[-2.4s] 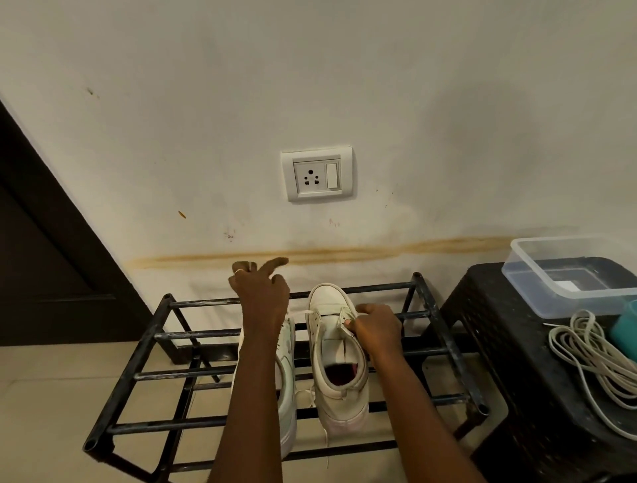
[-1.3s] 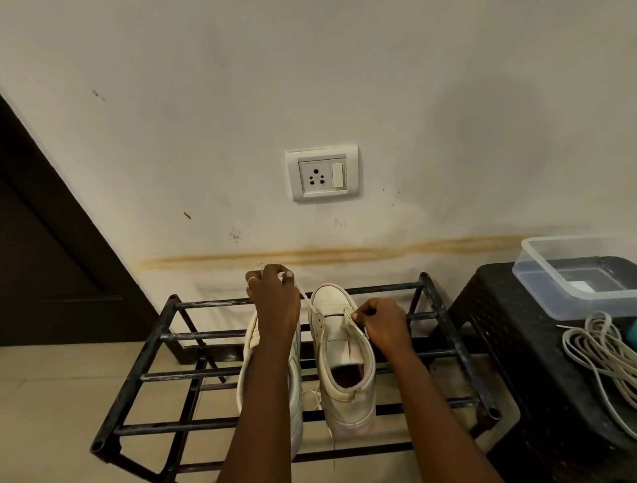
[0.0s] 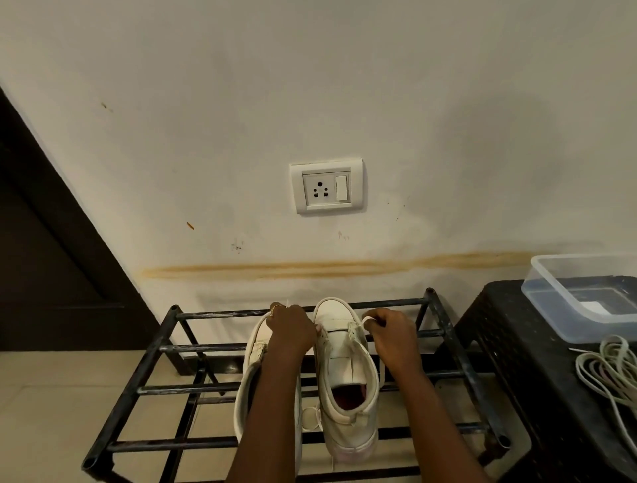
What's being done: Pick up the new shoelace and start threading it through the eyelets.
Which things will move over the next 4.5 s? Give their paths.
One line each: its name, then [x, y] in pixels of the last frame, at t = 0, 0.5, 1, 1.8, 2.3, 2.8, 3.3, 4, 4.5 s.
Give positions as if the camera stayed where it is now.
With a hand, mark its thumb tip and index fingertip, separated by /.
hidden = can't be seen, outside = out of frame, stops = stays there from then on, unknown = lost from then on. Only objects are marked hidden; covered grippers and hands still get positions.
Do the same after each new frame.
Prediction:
white sneaker: [346, 376] [351, 375] [345, 375] [343, 374] [344, 373] [341, 369] [342, 370] [368, 368] [378, 376]
white shoelace: [362, 323] [364, 326] [362, 325] [339, 327] [320, 320] [322, 321] [338, 324] [362, 325] [390, 329]
left hand: [318, 319]/[302, 318] [300, 310]/[304, 310] [298, 283]/[307, 288] [307, 319]/[307, 320] [299, 301]/[305, 306] [293, 300]/[292, 279] [311, 315]/[308, 317] [333, 313]/[330, 316] [329, 305]/[320, 306]
right hand: [371, 317]/[361, 316] [374, 325]/[370, 324] [381, 318]/[373, 325] [356, 320]/[352, 315] [364, 318]/[361, 323] [369, 316]/[362, 322] [363, 320]/[360, 324] [385, 316]/[388, 328] [405, 326]/[404, 335]

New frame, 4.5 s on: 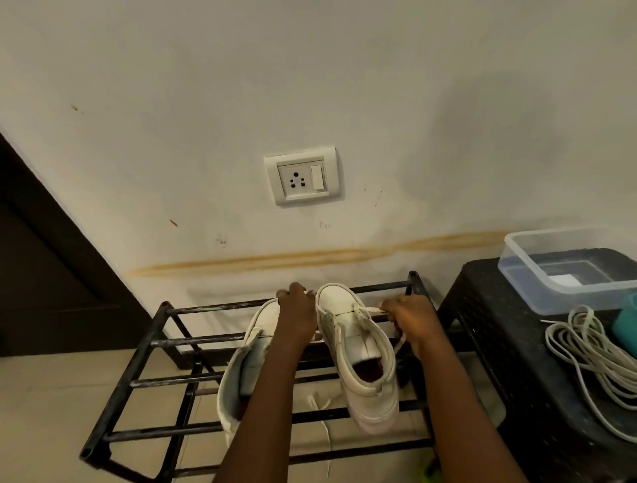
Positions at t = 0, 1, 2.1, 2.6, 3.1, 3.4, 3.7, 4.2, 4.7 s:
white shoelace: [370, 312] [427, 40] [386, 139] [301, 247] [222, 135] [250, 155] [280, 185] [259, 188] [261, 285]
left hand: [311, 292]/[303, 294] [220, 31]/outside [209, 54]/[188, 99] [141, 75]/[133, 129] [200, 87]/[208, 144] [196, 143]/[200, 182] [217, 158]/[231, 190] [238, 160]/[254, 174] [231, 209]/[258, 202]
right hand: [385, 308]/[383, 316] outside [475, 182]/[488, 188] [465, 309]/[464, 305] [218, 140]/[199, 124] [314, 174]/[292, 154] [341, 207]/[316, 193] [258, 198]/[246, 191] [278, 195]/[279, 210]

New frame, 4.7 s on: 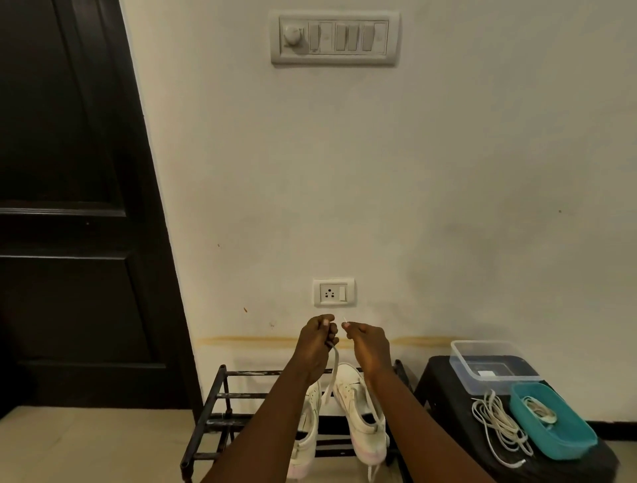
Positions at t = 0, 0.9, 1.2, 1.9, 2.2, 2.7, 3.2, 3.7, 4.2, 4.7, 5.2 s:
white shoelace: [335, 357] [350, 359] [351, 360] [373, 348] [379, 302] [372, 304] [371, 304] [373, 289] [369, 288] [370, 291] [371, 286]
left hand: [323, 323]/[335, 322] [347, 327]/[352, 324] [348, 328]/[354, 327] [348, 322]/[352, 321] [352, 378]/[355, 394] [337, 384]/[349, 385] [324, 372]/[332, 373] [348, 377]/[342, 382] [327, 363]/[336, 365] [349, 369]/[343, 378] [340, 391]/[348, 381]
right hand: [347, 323]/[343, 326] [346, 333]/[345, 330] [348, 337]/[345, 336] [374, 315]/[367, 315] [386, 239]/[380, 237] [379, 240]/[374, 241] [379, 244]/[375, 244] [382, 224]/[377, 224] [373, 214]/[368, 215] [378, 214]/[374, 216] [383, 209]/[379, 211]

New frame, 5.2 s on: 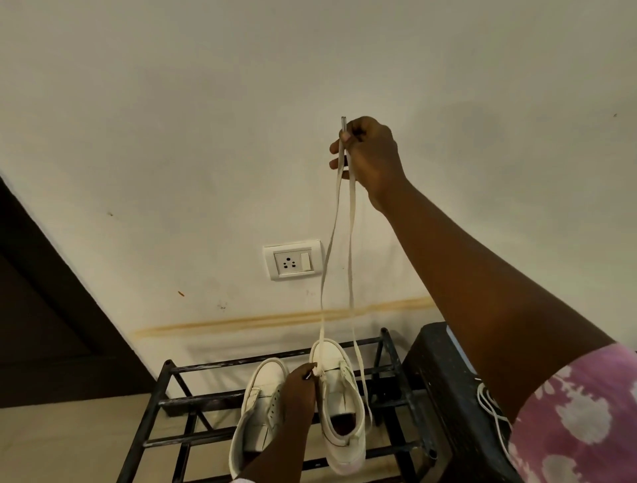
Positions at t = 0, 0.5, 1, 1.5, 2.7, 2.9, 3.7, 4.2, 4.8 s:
white shoelace: [340, 254] [349, 281] [348, 268] [346, 272] [327, 181] [326, 153] [331, 129] [329, 122] [312, 185]
left hand: [313, 383]/[322, 369] [288, 351]/[297, 355] [318, 371]/[326, 379] [287, 361]/[295, 366] [288, 212]/[298, 215] [272, 110]/[286, 114] outside outside [302, 57]/[309, 34]
right hand: [349, 133]/[340, 136] [353, 183]/[345, 186] [356, 154]/[347, 157] [355, 156]/[348, 160] outside outside outside outside [307, 48]/[311, 28]

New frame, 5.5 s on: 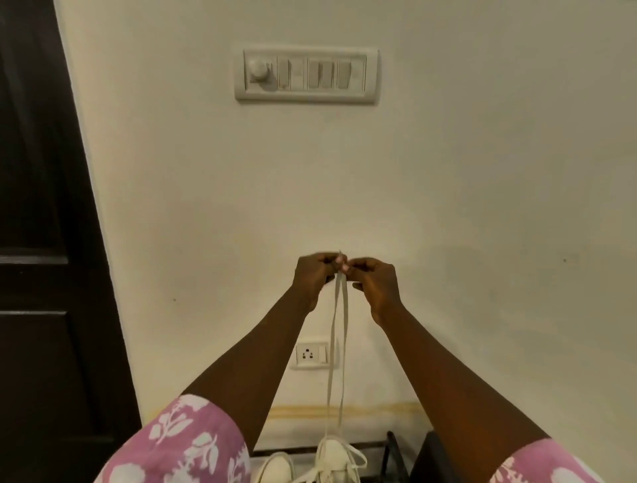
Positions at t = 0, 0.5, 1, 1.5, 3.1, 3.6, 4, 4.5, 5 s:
white shoelace: [339, 344] [344, 355] [344, 374] [344, 353] [335, 317] [324, 368] [327, 377] [326, 325] [339, 279]
left hand: [341, 264]/[345, 257] [339, 247]/[343, 243] [340, 283]/[347, 281] [334, 251]/[342, 248] [332, 231]/[341, 223] [329, 274]/[337, 269] [329, 287]/[337, 284] [321, 207]/[330, 206] [323, 143]/[337, 135]
right hand: [342, 270]/[345, 265] [362, 470]/[374, 476] [345, 471]/[356, 482] [358, 450]/[355, 451] [342, 301]/[338, 293] unknown

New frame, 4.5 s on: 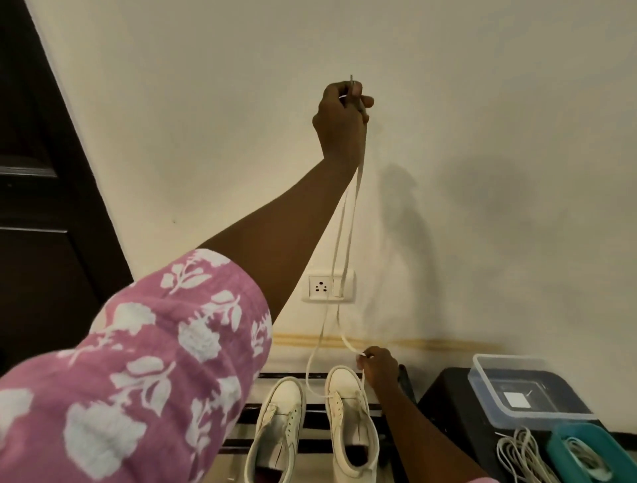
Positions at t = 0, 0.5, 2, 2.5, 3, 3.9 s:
white shoelace: [344, 254] [369, 192] [408, 204] [317, 421] [337, 399] [333, 399]
left hand: [348, 99]/[360, 97] outside outside [327, 281]/[338, 272] [351, 397]/[340, 412] [321, 405]/[324, 407]
right hand: [358, 358]/[359, 365] [377, 186]/[368, 187] [475, 34]/[464, 13] [380, 310]/[363, 305] [358, 393]/[350, 393] [339, 392]/[336, 391]

